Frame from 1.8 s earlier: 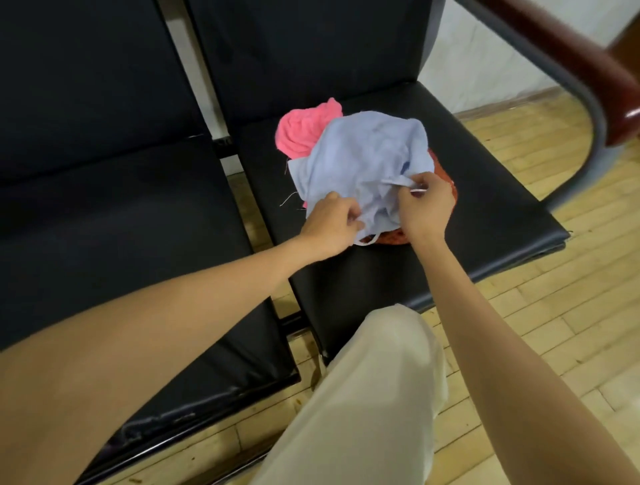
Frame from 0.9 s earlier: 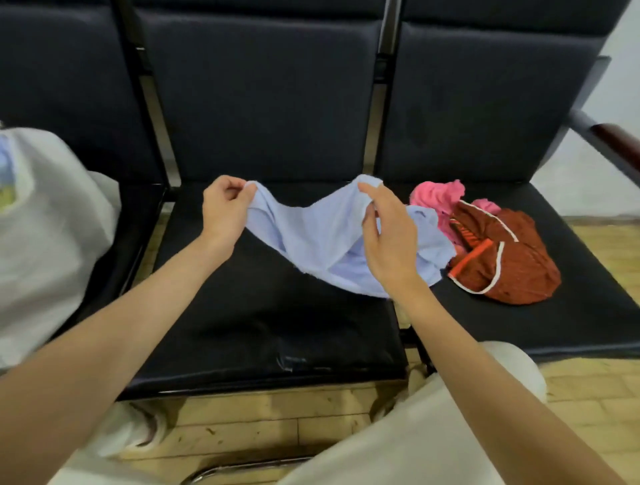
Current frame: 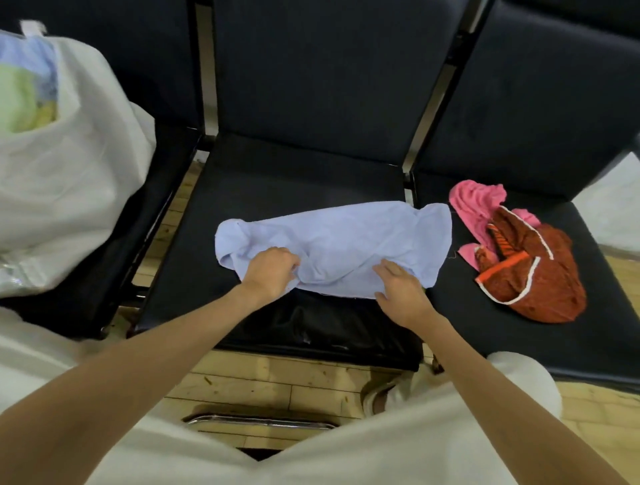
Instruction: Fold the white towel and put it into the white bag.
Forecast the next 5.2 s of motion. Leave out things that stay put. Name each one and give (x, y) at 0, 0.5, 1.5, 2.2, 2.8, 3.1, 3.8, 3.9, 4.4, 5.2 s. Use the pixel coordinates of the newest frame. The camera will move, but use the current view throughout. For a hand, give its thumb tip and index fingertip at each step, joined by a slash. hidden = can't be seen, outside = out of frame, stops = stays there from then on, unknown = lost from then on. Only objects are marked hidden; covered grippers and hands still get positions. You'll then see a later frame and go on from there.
pale bluish-white towel: (338, 245) (331, 252) (340, 252) (340, 251) (290, 236) (280, 238) (282, 240) (280, 240) (260, 239) (269, 148)
left hand: (294, 270)/(292, 273) (211, 245)/(216, 246) (296, 230)/(303, 223) (303, 204)/(303, 203) (199, 172)/(211, 168) (180, 191)/(188, 183) (180, 194)/(185, 191) (178, 194)/(184, 192) (134, 194)/(138, 200) outside
right hand: (378, 289)/(376, 262) (375, 254)/(369, 227) (401, 234)/(398, 210) (411, 220)/(415, 210) (294, 253)/(301, 247) (319, 254)/(314, 241) (248, 283)/(249, 276) (236, 292)/(246, 277) (299, 253)/(297, 253) (435, 111)/(424, 129)

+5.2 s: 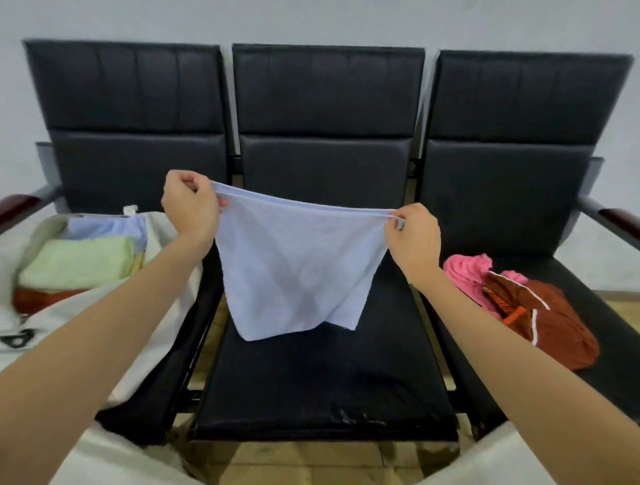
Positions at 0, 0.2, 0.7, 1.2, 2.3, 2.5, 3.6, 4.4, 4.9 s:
pale bluish-white towel: (298, 260) (298, 257) (289, 283) (302, 270) (312, 325) (313, 330) (309, 323) (305, 331) (285, 333)
left hand: (193, 179)/(200, 180) (182, 173)/(188, 173) (167, 171)/(170, 169) (212, 173)/(223, 181) (220, 358)/(223, 364) (219, 374)/(218, 379) (345, 373)/(338, 383) (324, 385)/(317, 396) (250, 378)/(242, 380)
right hand: (398, 220)/(393, 232) (402, 222)/(395, 226) (402, 219)/(392, 225) (399, 220)/(392, 220) (373, 375)/(364, 373) (366, 386)/(358, 379) (377, 352)/(375, 354) (366, 281)/(369, 282) (297, 272)/(298, 274)

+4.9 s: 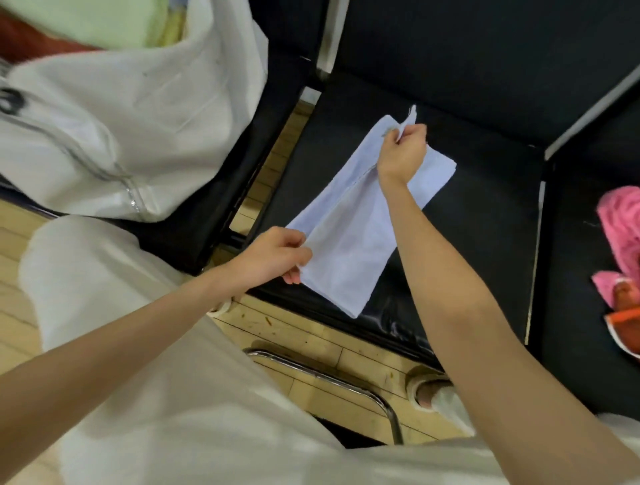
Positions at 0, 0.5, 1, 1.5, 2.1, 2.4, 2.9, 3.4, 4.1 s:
pale bluish-white towel: (360, 215) (351, 215) (371, 216) (386, 224) (381, 235) (378, 233) (382, 232) (378, 270) (371, 253)
left hand: (304, 257)/(296, 259) (267, 246)/(258, 251) (305, 275)/(313, 265) (310, 277)/(308, 277) (342, 222)/(336, 231) (334, 230)/(327, 220) (327, 275)/(342, 253) (332, 271)/(338, 272) (343, 237)/(323, 208)
right hand: (401, 131)/(402, 134) (361, 197)/(359, 196) (352, 313)/(349, 296) (395, 293)/(391, 294) (417, 250)/(420, 251) (407, 256)/(413, 252) (399, 304)/(400, 299) (418, 302)/(421, 311) (406, 257)/(415, 255)

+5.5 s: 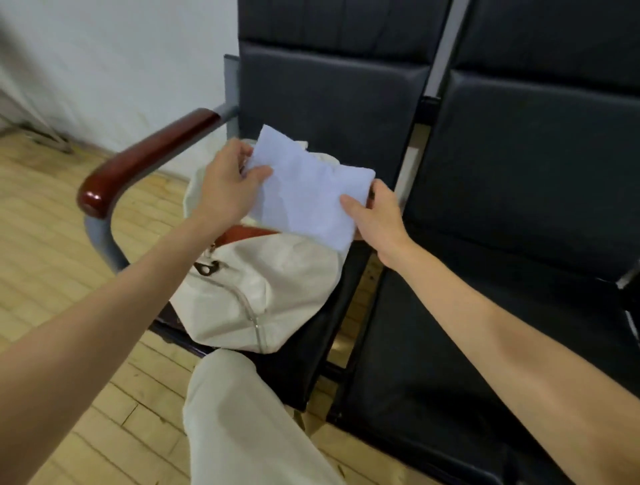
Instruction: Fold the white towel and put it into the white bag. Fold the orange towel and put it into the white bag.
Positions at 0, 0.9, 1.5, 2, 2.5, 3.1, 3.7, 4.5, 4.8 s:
pale bluish-white towel: (305, 190) (218, 203) (233, 204) (234, 232) (225, 221) (257, 223) (264, 218) stops
left hand: (267, 164)/(255, 157) (216, 179)/(201, 185) (196, 204)/(178, 219) (180, 192)/(176, 212) (195, 194)/(183, 185) (246, 244)/(239, 245) (245, 208)/(248, 196) (568, 363)/(565, 327) outside
right hand: (343, 194)/(351, 184) (216, 229)/(226, 197) (234, 200)/(238, 198) (218, 227)/(217, 237) (253, 211)/(247, 224) (282, 245)/(275, 246) (285, 246)/(283, 215) outside outside

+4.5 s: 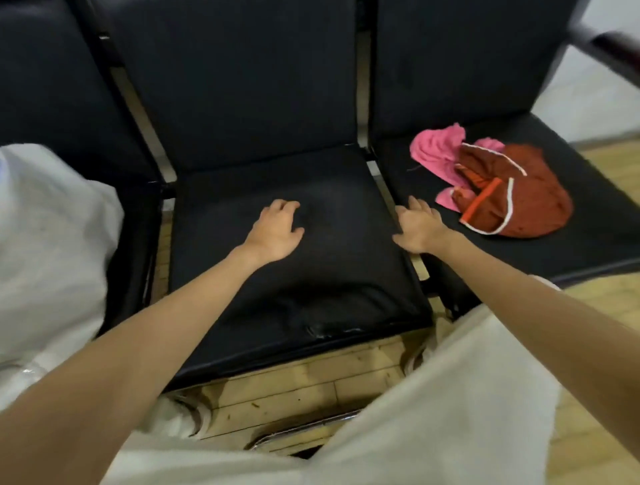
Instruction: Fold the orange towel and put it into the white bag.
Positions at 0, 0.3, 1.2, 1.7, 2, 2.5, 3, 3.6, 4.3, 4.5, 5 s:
orange towel with white trim: (515, 190) (515, 190) (507, 192) (499, 146) (456, 147) (323, 222) (286, 249) (288, 252) (277, 263) (276, 269) (279, 269)
left hand: (301, 226)/(296, 199) (387, 234)/(388, 210) (496, 187)/(501, 168) (486, 106)/(483, 108) (417, 83)/(420, 85) (258, 174)/(261, 166) (202, 230)/(209, 220) (215, 248)/(212, 247) (156, 311)/(160, 307) (164, 298)/(163, 294) (251, 236)/(235, 232)
right hand: (392, 235)/(399, 206) (474, 215)/(499, 188) (544, 184)/(548, 193) (549, 121)/(554, 126) (479, 110)/(488, 108) (370, 183)/(366, 181) (331, 230)/(330, 225) (324, 289)/(327, 287) (352, 242)/(349, 247) (332, 267)/(329, 269) (345, 269)/(334, 262)

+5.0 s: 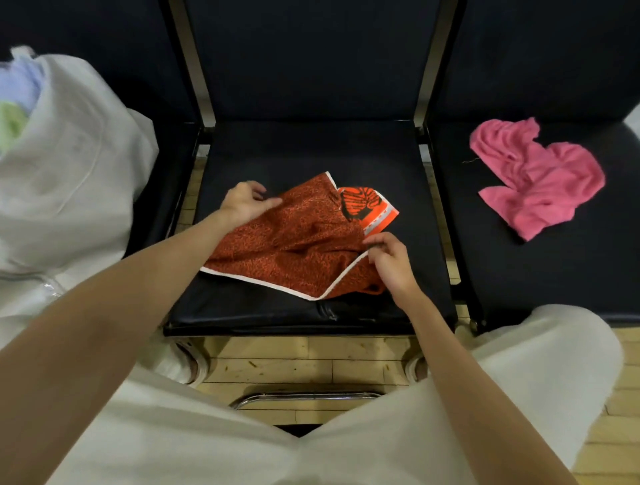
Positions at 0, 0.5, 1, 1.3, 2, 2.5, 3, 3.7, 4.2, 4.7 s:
orange towel with white trim: (303, 240) (314, 249) (307, 248) (310, 245) (292, 244) (282, 243) (291, 232) (300, 203) (241, 106) (254, 119)
left hand: (281, 200)/(265, 192) (303, 258)/(313, 249) (294, 199)/(291, 190) (303, 202)/(294, 205) (310, 190)/(315, 188) (251, 242)/(234, 215) (215, 265)/(213, 272) (172, 169)/(180, 180) outside outside
right hand: (373, 255)/(364, 245) (363, 264)/(358, 252) (363, 258)/(363, 249) (355, 254)/(355, 249) (333, 200)/(337, 179) (335, 193)/(332, 191) (345, 183)/(345, 179) (406, 147)/(405, 141) (427, 16)/(418, 20) (436, 6)/(429, 11)

